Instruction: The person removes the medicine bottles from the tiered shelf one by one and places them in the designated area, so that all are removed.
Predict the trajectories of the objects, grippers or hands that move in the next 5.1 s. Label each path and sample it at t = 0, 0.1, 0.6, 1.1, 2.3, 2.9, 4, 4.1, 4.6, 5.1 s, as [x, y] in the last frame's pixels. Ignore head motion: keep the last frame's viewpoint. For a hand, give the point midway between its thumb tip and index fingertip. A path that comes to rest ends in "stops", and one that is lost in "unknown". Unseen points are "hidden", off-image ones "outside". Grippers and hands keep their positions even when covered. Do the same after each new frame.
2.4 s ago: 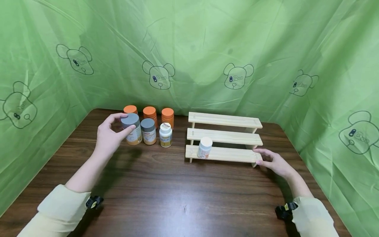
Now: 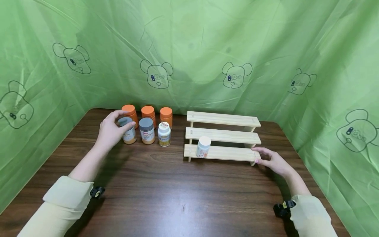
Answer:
small white medicine bottle with pale cap: [203, 147] [203, 147] [203, 147] [203, 147] [203, 147] [203, 147] [194, 147] [192, 147] [182, 150] [172, 150]
left hand: [129, 117] [132, 116] [149, 114] [171, 112] [203, 137] [204, 143] [195, 143] [193, 143] [183, 146] [172, 147]

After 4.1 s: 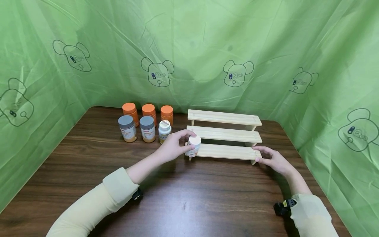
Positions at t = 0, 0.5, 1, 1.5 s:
small white medicine bottle with pale cap: [193, 146] [183, 148] [173, 149] [166, 150]
left hand: [194, 142] [184, 145] [173, 146] [165, 146]

